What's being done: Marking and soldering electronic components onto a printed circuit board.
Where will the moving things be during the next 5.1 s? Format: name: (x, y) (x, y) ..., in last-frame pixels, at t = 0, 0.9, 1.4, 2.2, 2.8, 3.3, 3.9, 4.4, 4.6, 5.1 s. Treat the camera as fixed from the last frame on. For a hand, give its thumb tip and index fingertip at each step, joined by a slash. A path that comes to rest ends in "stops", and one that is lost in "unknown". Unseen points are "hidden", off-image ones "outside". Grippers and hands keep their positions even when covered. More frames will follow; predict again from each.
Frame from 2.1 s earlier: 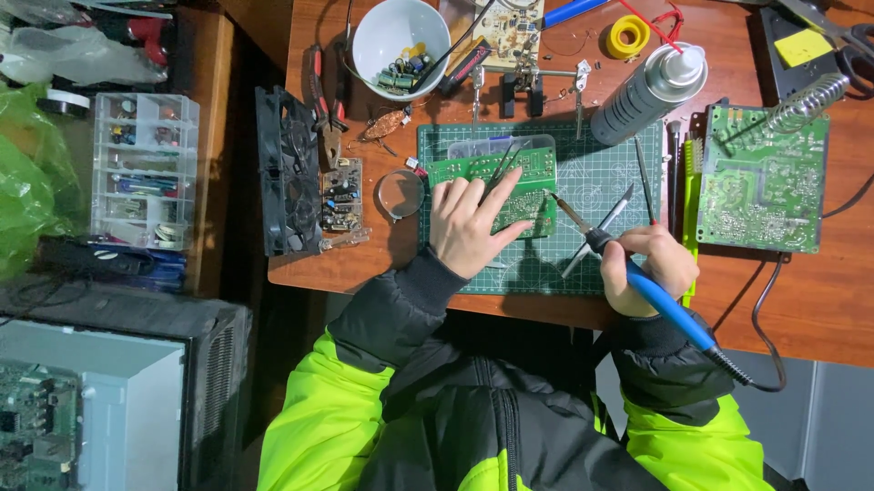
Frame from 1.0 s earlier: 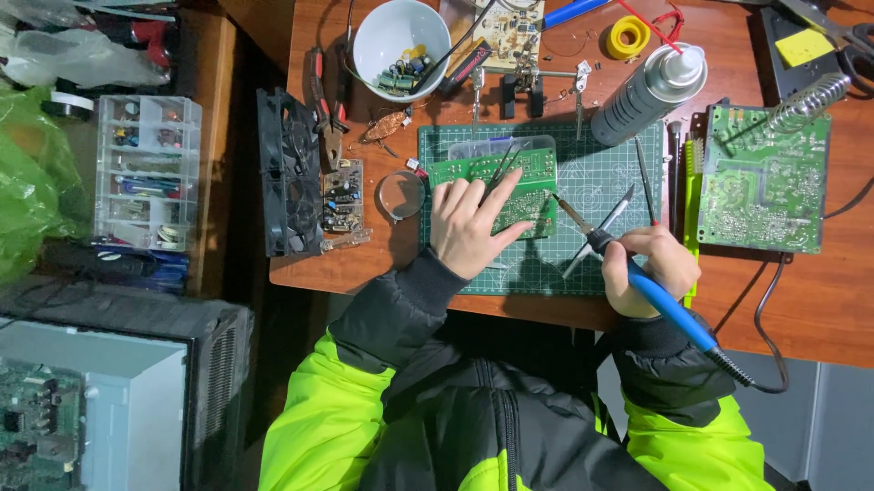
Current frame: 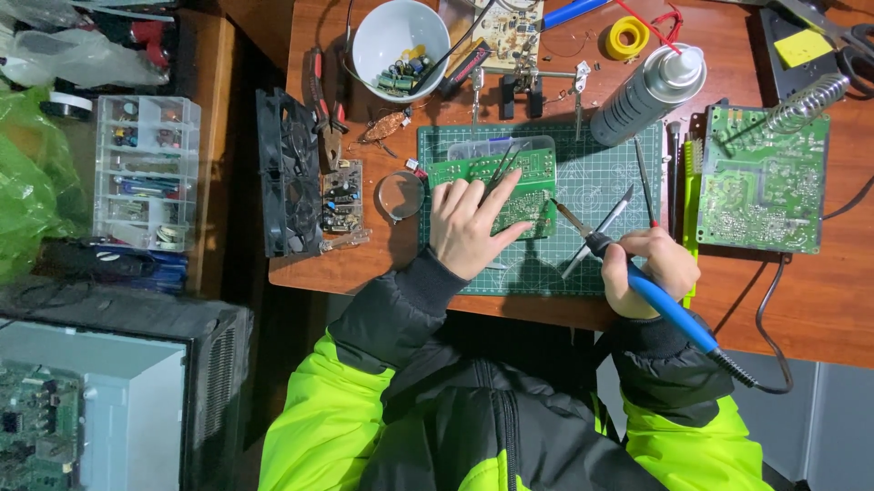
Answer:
blue soldering iron: (646, 286) (645, 285) (646, 284) (642, 283) (638, 282) (640, 285) (643, 284) (644, 284) (646, 286) (677, 297)
right hand: (612, 242)/(611, 251) (613, 241)/(610, 248) (612, 240)/(609, 245) (605, 241)/(606, 244) (598, 239)/(599, 244) (603, 240)/(602, 248) (605, 241)/(605, 249) (609, 242)/(607, 250) (609, 240)/(607, 250) (657, 250)/(647, 257)

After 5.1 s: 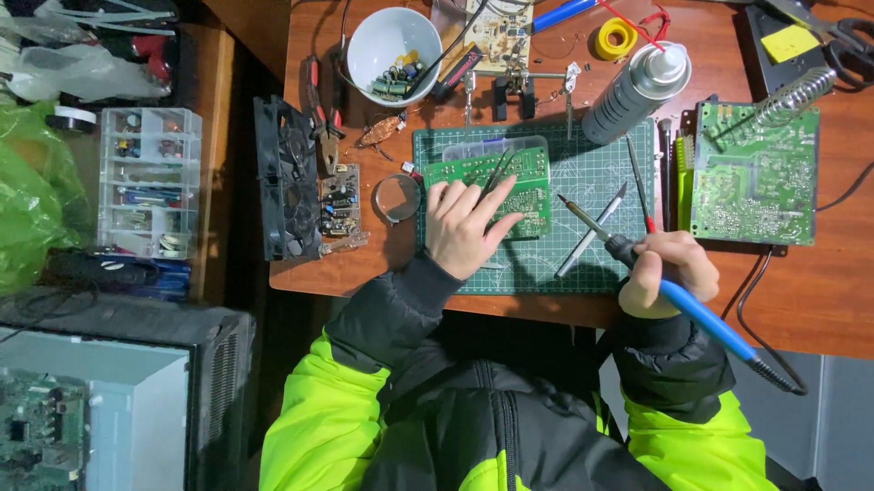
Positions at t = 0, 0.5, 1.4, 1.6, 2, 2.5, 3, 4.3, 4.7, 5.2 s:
black tweezers: (493, 177) (509, 244) (509, 258) (511, 255) (508, 246) (509, 254) (511, 255) (510, 255) (512, 257) (506, 250)
left hand: (517, 213)/(513, 182) (506, 264)/(515, 241) (505, 264)/(511, 252) (506, 263)/(509, 250) (504, 257)/(508, 242) (503, 263)/(508, 248) (505, 263)/(511, 249) (505, 262)/(510, 250) (505, 262)/(513, 255) (500, 258)/(510, 250)
right hand: (650, 245)/(641, 252) (671, 261)/(661, 260) (661, 252)/(654, 256) (662, 251)/(654, 255) (662, 249)/(654, 255) (658, 253)/(649, 255) (651, 250)/(647, 252) stops

